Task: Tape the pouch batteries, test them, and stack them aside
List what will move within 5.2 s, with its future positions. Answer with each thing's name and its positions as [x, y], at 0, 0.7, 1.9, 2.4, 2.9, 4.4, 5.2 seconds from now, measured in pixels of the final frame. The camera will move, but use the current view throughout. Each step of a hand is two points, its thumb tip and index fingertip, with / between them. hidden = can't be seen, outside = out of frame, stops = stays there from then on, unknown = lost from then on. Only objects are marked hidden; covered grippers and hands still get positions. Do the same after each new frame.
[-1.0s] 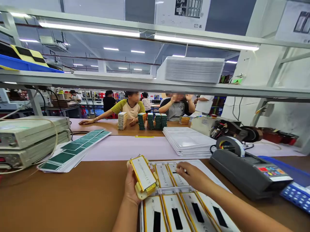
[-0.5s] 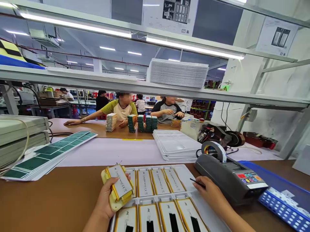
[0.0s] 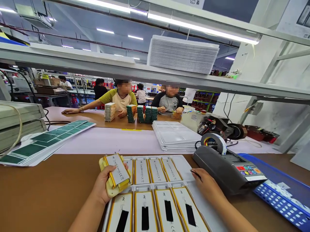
yellow plastic jig: [112, 187] [111, 190] [103, 191] [102, 185] [72, 169] [126, 173] [120, 188]
thin black stick tool: [196, 174] [194, 180] hidden [185, 178] [185, 179] [197, 194] hidden
silver pouch battery: [117, 169] [116, 173] [110, 172] [107, 171] hidden hidden hidden
pouch battery with black tape: [189, 211] [189, 211] [189, 211] [189, 211] [189, 211] [189, 211] [157, 183]
left hand: [118, 168]/[122, 161] [116, 169]/[121, 166] [112, 171]/[115, 163] [111, 170]/[109, 161] [79, 164]/[75, 162] [126, 165]/[130, 162] unknown
right hand: [194, 173]/[190, 171] [192, 179]/[187, 172] unknown

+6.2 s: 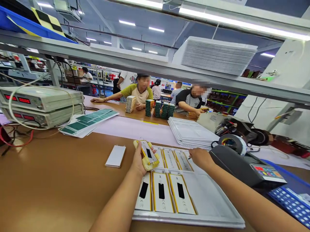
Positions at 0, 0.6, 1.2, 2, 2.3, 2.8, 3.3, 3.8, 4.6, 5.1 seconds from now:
yellow plastic jig: [147, 162] [145, 165] [146, 165] [146, 165] [144, 162] [145, 155] [171, 167] [182, 183] [189, 193] [185, 195]
thin black stick tool: [190, 157] hidden hidden [191, 177] [193, 176] [193, 174] [195, 169] [197, 169] [203, 174] [203, 176]
pouch battery with black tape: [148, 152] [145, 155] [143, 156] hidden hidden hidden hidden hidden hidden hidden
silver pouch battery: [184, 160] [183, 161] [152, 149] [148, 151] [147, 150] [150, 150] [177, 163] [184, 168] [188, 174] [189, 176]
left hand: [140, 141]/[149, 144] [136, 144]/[148, 147] [138, 142]/[153, 143] [143, 144]/[150, 143] [147, 150]/[151, 144] [150, 148]/[152, 145] [176, 160]/[176, 157] [182, 161]/[188, 162] [188, 173]/[198, 171] [188, 170]/[190, 169]
right hand: [191, 155]/[190, 156] [182, 160]/[187, 160] [156, 146]/[158, 150] [191, 172]/[191, 175] [193, 171]/[192, 175] [192, 172]/[189, 173] [191, 169]/[192, 174] [199, 165]/[198, 174] [197, 172]/[197, 179] [193, 173]/[195, 182]

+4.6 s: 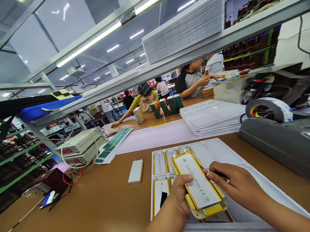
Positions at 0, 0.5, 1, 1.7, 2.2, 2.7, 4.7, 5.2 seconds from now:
yellow plastic jig: [200, 203] [202, 204] [197, 197] [175, 182] [155, 172] [132, 163] hidden hidden
thin black stick tool: [218, 173] [220, 176] [220, 171] [218, 167] [215, 166] [212, 167] [206, 168] [209, 166]
silver pouch battery: [196, 180] [203, 180] [197, 176] [174, 164] [155, 159] hidden hidden hidden
left hand: [193, 179]/[209, 172] [197, 174]/[205, 169] [182, 167]/[201, 166] [166, 158]/[174, 152] [156, 158]/[156, 148] [139, 164]/[130, 157] unknown
right hand: [208, 174]/[214, 180] [205, 175]/[215, 185] [216, 168]/[220, 175] [216, 162]/[227, 175] [215, 163]/[225, 174] [213, 163]/[217, 173] [209, 170]/[209, 172] [211, 167]/[212, 171]

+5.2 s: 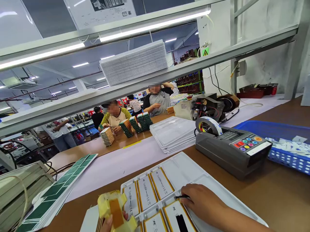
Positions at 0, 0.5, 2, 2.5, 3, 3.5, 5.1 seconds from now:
yellow plastic jig: hidden [117, 218] [116, 230] [117, 230] [119, 224] [118, 225] outside
thin black stick tool: [181, 197] [180, 200] [181, 203] [183, 202] [190, 211] [198, 221] [154, 189]
pouch battery with black tape: [180, 219] [180, 219] [180, 219] [180, 219] [180, 219] [180, 219] [127, 223]
right hand: [183, 198]/[185, 203] [183, 195]/[187, 206] [182, 199]/[182, 204] [185, 199]/[186, 205] [192, 203]/[194, 211] [197, 212]/[203, 223] [153, 185]/[159, 188]

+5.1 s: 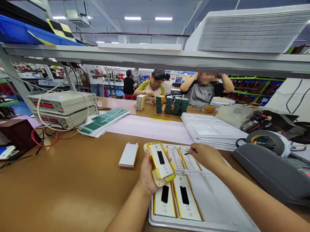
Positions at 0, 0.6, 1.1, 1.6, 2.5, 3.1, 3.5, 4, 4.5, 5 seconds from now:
yellow plastic jig: [160, 175] [157, 173] [157, 177] [157, 180] [154, 173] [153, 170] [136, 150] [136, 146] [137, 148] [162, 168]
thin black stick tool: [188, 153] [194, 154] hidden hidden [200, 183] hidden hidden hidden hidden hidden
pouch battery with black tape: [161, 160] [158, 157] [157, 160] [156, 163] hidden hidden hidden hidden hidden [130, 151]
silver pouch battery: [190, 160] [190, 160] hidden hidden [153, 157] [153, 158] [137, 146] hidden hidden hidden
pouch battery with black tape: [186, 197] [186, 197] [186, 197] [186, 197] [186, 197] [186, 194] [197, 176] [200, 172] [204, 169] [188, 173]
right hand: [190, 150]/[193, 155] [198, 152]/[197, 155] unknown

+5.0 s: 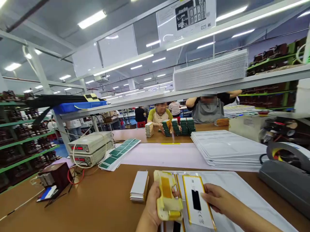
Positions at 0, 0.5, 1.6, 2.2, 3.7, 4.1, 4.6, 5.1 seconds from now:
yellow plastic jig: [168, 195] [167, 202] [163, 197] [165, 198] [159, 199] [137, 168] [146, 172] [143, 175]
pouch battery with black tape: [197, 201] [171, 185] [165, 183] [170, 196] hidden hidden hidden hidden
silver pouch battery: [188, 183] [188, 183] [188, 183] [165, 175] [160, 183] hidden hidden hidden
left hand: [161, 176]/[172, 181] [157, 174]/[170, 173] [152, 172]/[164, 172] [151, 173]/[165, 171] [160, 180]/[163, 174] [143, 163]/[141, 161] [151, 178]/[142, 165] [150, 183]/[138, 162]
right hand: [198, 190]/[201, 195] [178, 178]/[183, 182] [188, 172]/[193, 177] [168, 168]/[169, 172] [196, 203]/[194, 205] [196, 204]/[195, 208] [198, 204]/[196, 208] [199, 205]/[198, 210]

